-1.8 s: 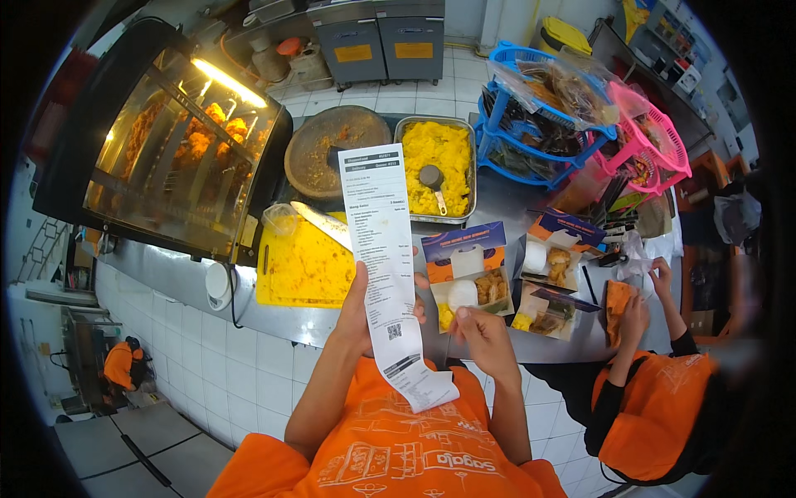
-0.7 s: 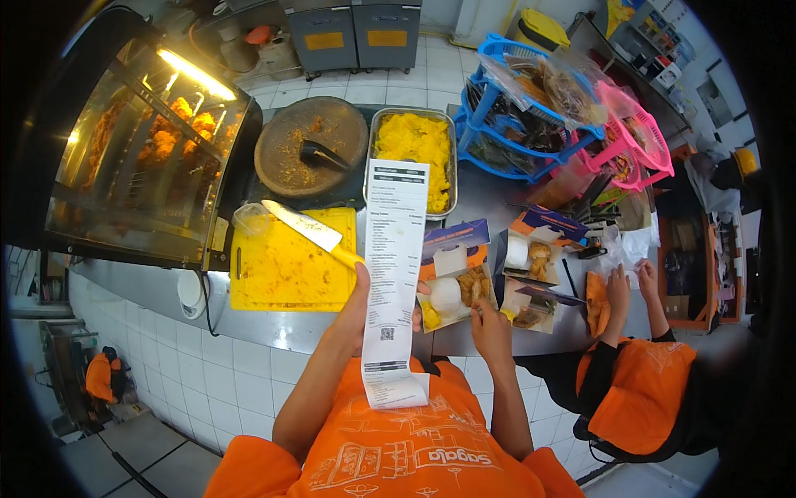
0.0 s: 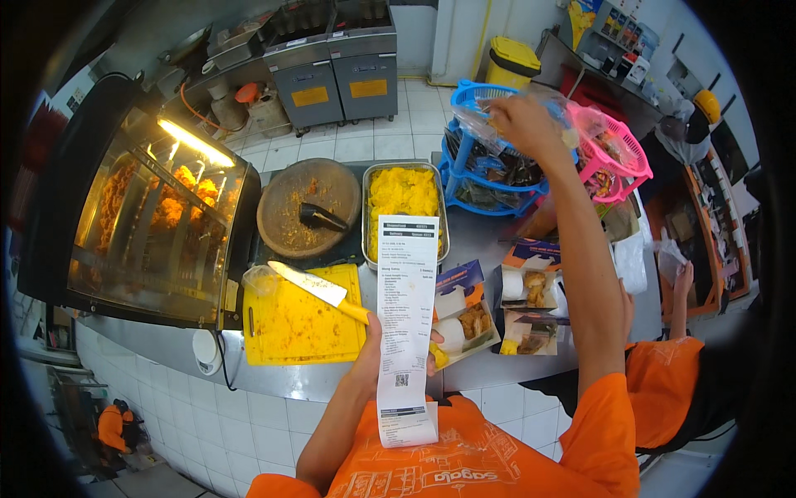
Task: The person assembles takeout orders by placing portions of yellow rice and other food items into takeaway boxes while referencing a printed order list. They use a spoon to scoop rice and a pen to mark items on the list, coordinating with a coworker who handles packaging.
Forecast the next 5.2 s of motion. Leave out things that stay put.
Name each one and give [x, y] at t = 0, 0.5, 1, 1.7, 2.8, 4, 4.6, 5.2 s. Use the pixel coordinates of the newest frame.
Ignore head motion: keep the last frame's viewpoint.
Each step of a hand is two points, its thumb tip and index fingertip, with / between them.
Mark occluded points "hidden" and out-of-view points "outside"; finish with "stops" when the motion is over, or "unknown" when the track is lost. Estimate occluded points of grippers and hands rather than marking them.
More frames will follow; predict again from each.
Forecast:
printed order receipt: [407, 326] [393, 324] [389, 327] [363, 311] [357, 327] [379, 323] [374, 301] [396, 312]
left hand: [359, 307]/[427, 315] [353, 311]/[417, 318] [351, 314]/[405, 318] [331, 320]/[380, 324] [318, 310]/[366, 305] [345, 303]/[393, 303] [337, 285]/[383, 281] [360, 301]/[401, 301]
right hand: [497, 106]/[497, 102] [568, 97]/[567, 96] [543, 126]/[532, 115] [604, 139]/[603, 134] [473, 333]/[472, 327] [606, 246]/[610, 236] [555, 336]/[544, 331] [572, 320]/[577, 315]

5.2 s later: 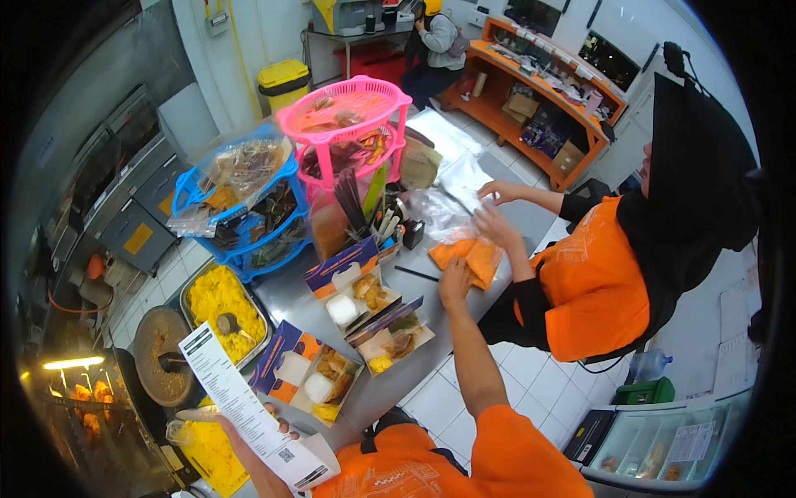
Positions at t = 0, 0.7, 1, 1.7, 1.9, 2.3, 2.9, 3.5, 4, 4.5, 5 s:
printed order receipt: [246, 408] [258, 375] [265, 388] [247, 407] [247, 409] [247, 388] [304, 379] [276, 387] [250, 397] [245, 388] [248, 388]
left hand: [213, 419]/[245, 396] [223, 391]/[268, 370] [228, 401]/[280, 380] [220, 420]/[253, 397] [221, 423]/[252, 398] [219, 405]/[255, 374] [292, 404]/[334, 375] [244, 417]/[304, 399] [209, 419]/[260, 383] [210, 425]/[261, 385] [207, 425]/[261, 389]
right hand: [448, 274]/[450, 266] [392, 340]/[391, 358] [327, 397]/[337, 406] [435, 198]/[449, 182] [436, 191]/[449, 175] [325, 342]/[321, 361] [286, 377]/[262, 388] [304, 397]/[297, 400] [324, 480]/[319, 473] [321, 483]/[316, 467] [319, 488]/[315, 477]

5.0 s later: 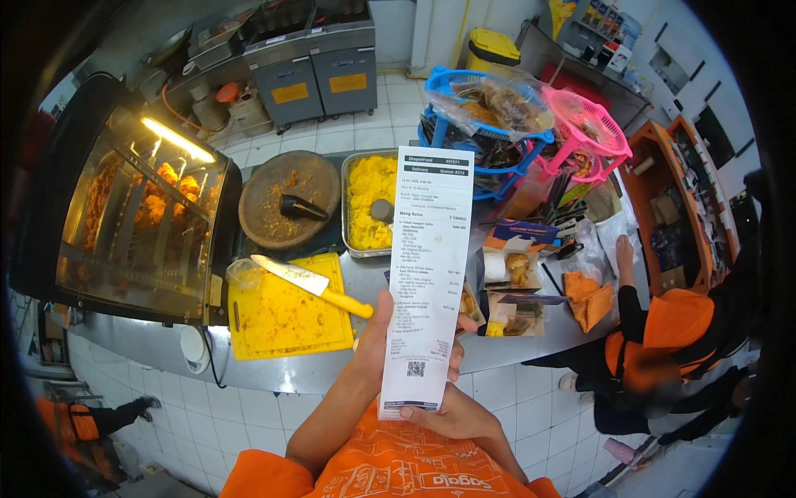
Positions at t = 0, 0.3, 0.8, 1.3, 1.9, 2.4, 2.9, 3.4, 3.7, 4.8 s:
printed order receipt: [428, 279] [433, 282] [408, 287] [451, 298] [419, 299] [417, 296] [419, 296] [419, 299] stops
left hand: [369, 287]/[454, 287] [372, 287]/[458, 291] [352, 288]/[427, 290] [393, 291]/[473, 304] [360, 304]/[438, 302] [357, 313]/[425, 300] [358, 318]/[422, 299] stops
right hand: [404, 410]/[394, 397] [404, 412]/[397, 399] outside/[585, 452] outside/[648, 492] [438, 374]/[457, 311] [417, 376]/[436, 323] stops

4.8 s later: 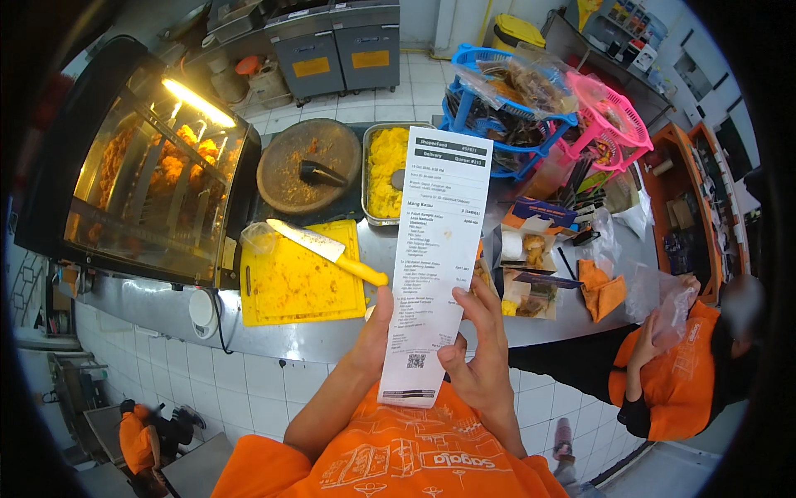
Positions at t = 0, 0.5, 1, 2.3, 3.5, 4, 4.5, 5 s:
printed order receipt: [434, 265] [430, 269] [363, 264] [370, 270] [402, 283] [406, 285] [416, 287] [423, 286]
takeaway box with rice and fried chicken: [486, 276] [486, 276] [486, 276] [461, 270] [466, 273] [473, 274] stops
left hand: [371, 281]/[441, 268] [360, 275]/[434, 270] [316, 269]/[382, 260] [321, 270]/[384, 259] [355, 278]/[421, 278] [359, 278]/[422, 279] [370, 279]/[431, 281] [380, 275]/[440, 280]
right hand: [435, 348]/[456, 293] [434, 349]/[453, 295] [473, 342]/[475, 347] [480, 317]/[481, 300] [480, 319]/[485, 309] [481, 325]/[489, 316] [513, 331]/[516, 326] [503, 336]/[508, 330]

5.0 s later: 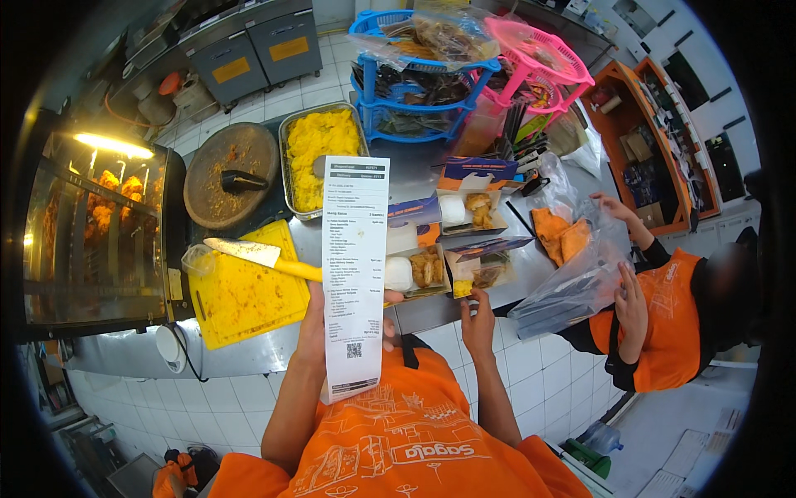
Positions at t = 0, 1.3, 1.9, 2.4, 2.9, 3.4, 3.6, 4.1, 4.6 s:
printed order receipt: [354, 278] [338, 277] [335, 274] [341, 272] [344, 276] [327, 300] [350, 298] [375, 291] [385, 309]
black pen: [520, 219] [520, 219] [520, 219] [520, 219] [520, 219] [520, 219] [515, 208] [544, 233] [399, 317]
left hand: [306, 276]/[371, 267] [290, 281]/[356, 268] [288, 284]/[354, 268] [300, 289]/[364, 271] [299, 290]/[362, 274] [320, 289]/[337, 282] [346, 287]/[355, 290] [367, 279]/[380, 276] [382, 322]/[388, 325]
right hand: [465, 304]/[470, 296] [445, 349]/[444, 349] [442, 349]/[442, 354] [448, 351]/[447, 353] [449, 345]/[448, 353] [531, 221]/[533, 218] [518, 220]/[523, 213] [528, 239]/[528, 233] [400, 320]/[396, 297]

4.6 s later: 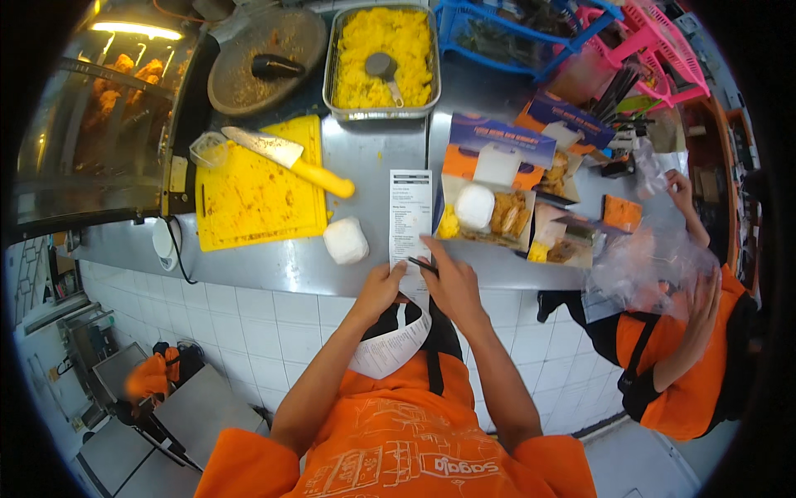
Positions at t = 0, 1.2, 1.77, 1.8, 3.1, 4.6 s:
printed order receipt: [410, 249] [397, 244] stops
black pen: [425, 266] [374, 280] [347, 256] [347, 252] [408, 258] [385, 255]
left hand: [403, 263]/[408, 268] [322, 275]/[328, 253] [388, 253]/[376, 219] [389, 252]/[376, 218] [364, 241]/[369, 214] [370, 238]/[371, 211]
right hand: [425, 268]/[427, 239] [411, 273]/[401, 241] [414, 229]/[405, 232] [410, 229]/[404, 231] [395, 241]/[395, 230] [401, 235]/[405, 231]

